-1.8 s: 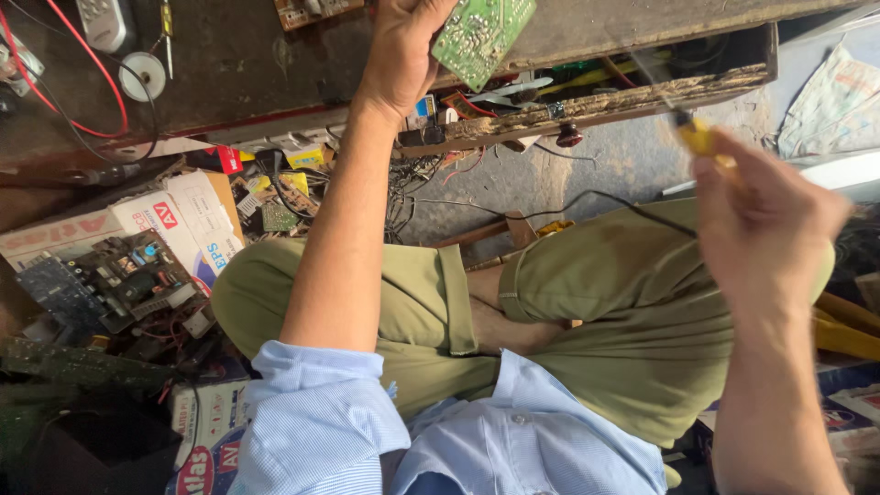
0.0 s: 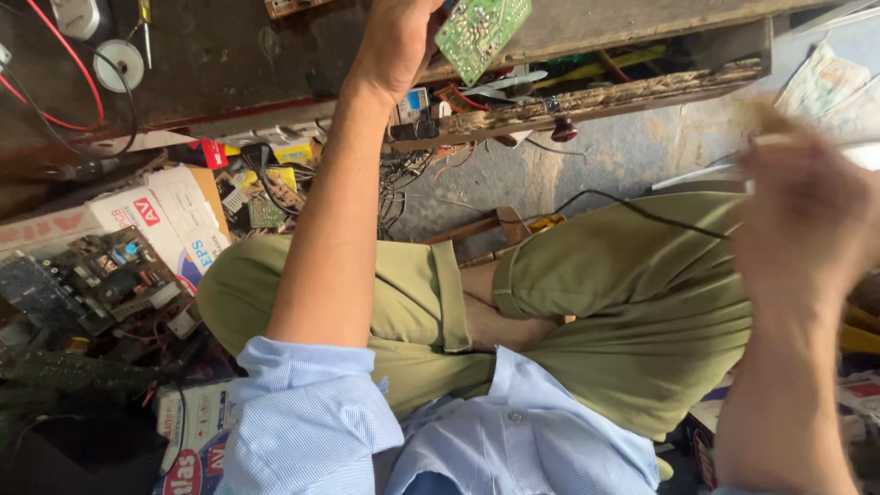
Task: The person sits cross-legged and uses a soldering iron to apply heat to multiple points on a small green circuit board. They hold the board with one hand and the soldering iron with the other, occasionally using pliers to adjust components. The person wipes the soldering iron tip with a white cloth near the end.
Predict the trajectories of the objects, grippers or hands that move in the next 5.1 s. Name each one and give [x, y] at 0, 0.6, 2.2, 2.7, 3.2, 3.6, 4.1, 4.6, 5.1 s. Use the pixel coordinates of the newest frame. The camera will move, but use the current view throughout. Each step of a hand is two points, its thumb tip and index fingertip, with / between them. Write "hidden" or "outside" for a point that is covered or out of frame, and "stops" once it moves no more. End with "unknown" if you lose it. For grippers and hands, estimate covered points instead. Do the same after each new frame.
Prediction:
small green circuit board: hidden [497, 10] [450, 49] [447, 47] [445, 46] [464, 55] [464, 50] [469, 56] [464, 60]
yellow-handled soldering iron: [763, 124] hidden [551, 144] [591, 139] outside outside outside [819, 8] [830, 20]
right hand: [732, 139]/[744, 119] [831, 33]/[835, 17] [570, 162]/[567, 145] [613, 159]/[618, 132] [846, 55]/[853, 39] [840, 27]/[841, 29] [833, 52]/[807, 48] [875, 26]/[829, 35] outside/[846, 42]

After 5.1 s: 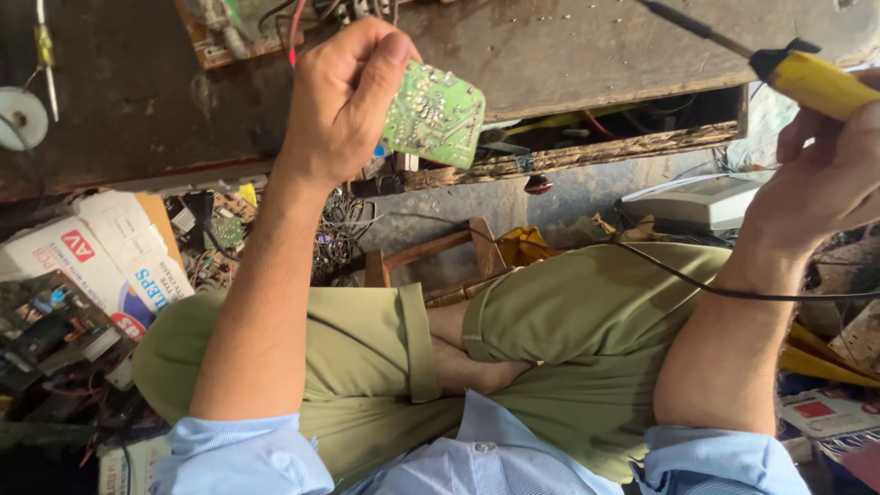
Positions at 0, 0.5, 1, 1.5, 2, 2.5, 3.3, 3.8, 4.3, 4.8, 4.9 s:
yellow-handled soldering iron: [804, 78] [781, 85] [866, 32] [803, 109] [729, 199] [669, 194] [557, 208] [560, 198] [559, 197] [781, 214] [737, 208]
left hand: [400, 44]/[407, 69] [399, 44]/[409, 71] [398, 44]/[404, 76] [393, 45]/[399, 68] [381, 56]/[395, 69] [378, 66]/[398, 70] [399, 50]/[415, 71] stops
right hand: [872, 120]/[818, 101] [852, 120]/[814, 102] outside/[847, 76] outside/[834, 127] [735, 264]/[751, 239] [653, 265]/[680, 223] [567, 229]/[579, 195] [571, 218]/[578, 189] [567, 214]/[568, 189] [724, 243]/[737, 206] [719, 239]/[724, 214]

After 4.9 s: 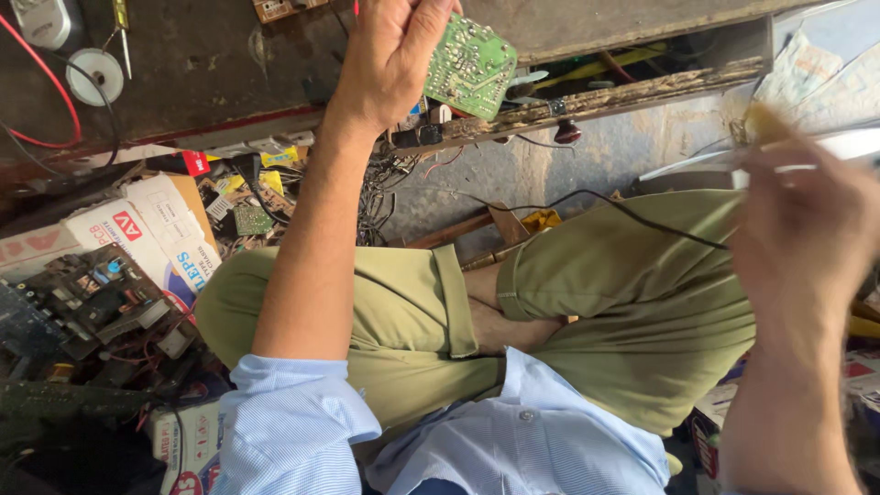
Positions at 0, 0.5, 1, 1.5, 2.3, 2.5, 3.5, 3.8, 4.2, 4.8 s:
small green circuit board: [467, 66] [464, 61] [464, 57] [463, 59] [467, 64] [468, 65] [472, 63] [484, 51] [493, 28] [494, 25]
yellow-handled soldering iron: [770, 128] [828, 73] [674, 164] [643, 160] [602, 155] [594, 152] [615, 147] [706, 127] [654, 161] [594, 157]
left hand: outside/[450, 10] outside/[440, 15] outside/[416, 27] outside/[439, 8] outside/[449, 14] outside/[450, 12] outside/[451, 13] outside outside outside
right hand: [753, 160]/[757, 137] [832, 123]/[828, 109] [692, 198]/[678, 166] [846, 78]/[850, 46] [618, 170]/[626, 144] [610, 170]/[618, 144] [643, 172]/[645, 142] [709, 155]/[731, 120] [662, 182]/[677, 152] [606, 175]/[616, 145]

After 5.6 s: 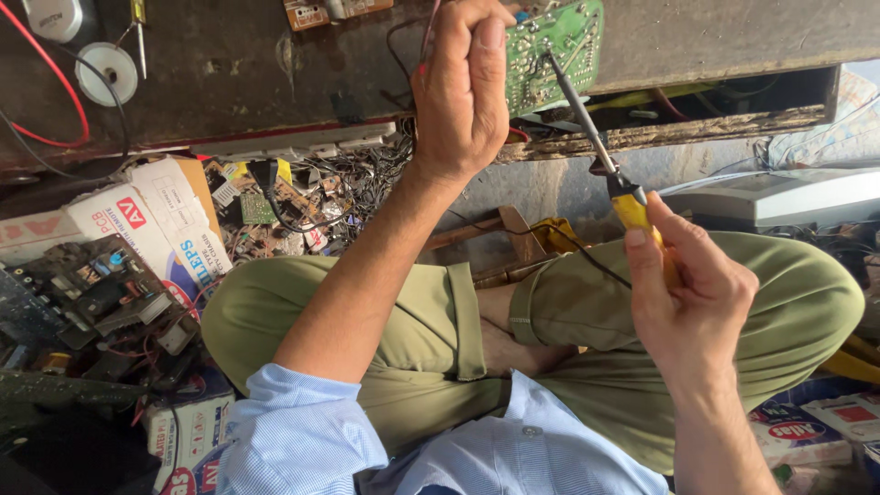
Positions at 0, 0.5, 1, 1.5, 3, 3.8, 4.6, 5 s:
yellow-handled soldering iron: [630, 209] [738, 193] [640, 197] [621, 196] [645, 188] [684, 193] [647, 177] [650, 182]
left hand: [487, 25]/[501, 21] [485, 8]/outside [478, 22]/[493, 16] [479, 23]/[494, 14] [485, 15]/[503, 13] outside/[505, 7] stops
right hand: [644, 235]/[658, 201] [736, 217]/[758, 192] [652, 222]/[668, 196] [636, 217]/[639, 189] [666, 207]/[676, 179] [704, 212]/[717, 184] [666, 191]/[665, 168] [669, 200]/[679, 172]

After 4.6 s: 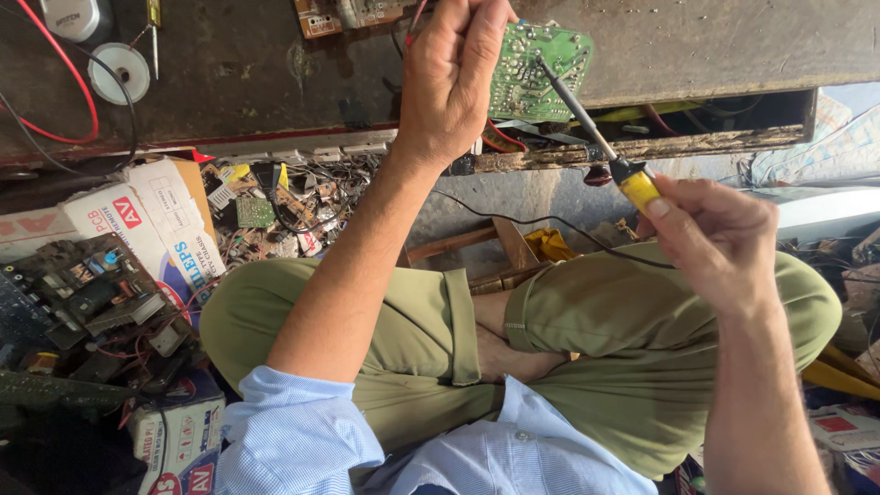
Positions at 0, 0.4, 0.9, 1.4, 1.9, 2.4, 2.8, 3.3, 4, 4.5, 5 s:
yellow-handled soldering iron: [638, 188] [642, 193] [727, 199] [648, 191] [644, 183] [777, 213] [677, 196] [644, 188] [652, 184] [755, 205] [666, 202]
left hand: [494, 12]/[513, 14] [492, 16]/[512, 20] [493, 9]/[506, 22] [498, 14]/[514, 35] [497, 16]/[513, 32] [497, 12]/[511, 32] [494, 15]/[505, 36] [498, 16]/[514, 32] [498, 15]/[517, 30] [486, 7]/[495, 28] outside/[499, 20]
right hand: [657, 203]/[655, 180] [659, 211]/[669, 185] [763, 230]/[772, 206] [667, 212]/[683, 188] [663, 194]/[660, 171] [759, 233]/[780, 203] [699, 219]/[714, 193] [659, 207]/[670, 182] [679, 213]/[692, 185] [764, 239]/[795, 204] [675, 232]/[695, 203]

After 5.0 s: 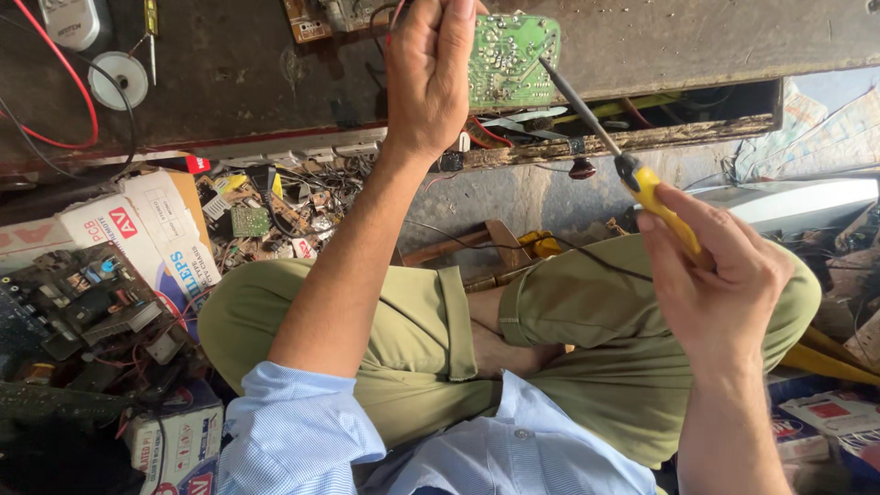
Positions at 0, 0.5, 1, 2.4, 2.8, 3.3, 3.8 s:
small green circuit board: [512, 62] [514, 63] [511, 62] [528, 81] [519, 82] [512, 85] [512, 85]
yellow-handled soldering iron: [646, 188] [655, 162] [742, 134] [704, 234] [796, 170] [783, 155] [681, 129]
left hand: [460, 3]/[480, 22] [467, 3]/[487, 18] [464, 6]/[484, 17] [510, 73]/[496, 65] [473, 120]/[467, 95] unknown
right hand: [656, 217]/[673, 188] [667, 194]/[676, 164] [757, 181]/[779, 139] [670, 252]/[681, 231] [762, 192]/[781, 178] [764, 166]/[774, 156] [616, 139]/[642, 138]

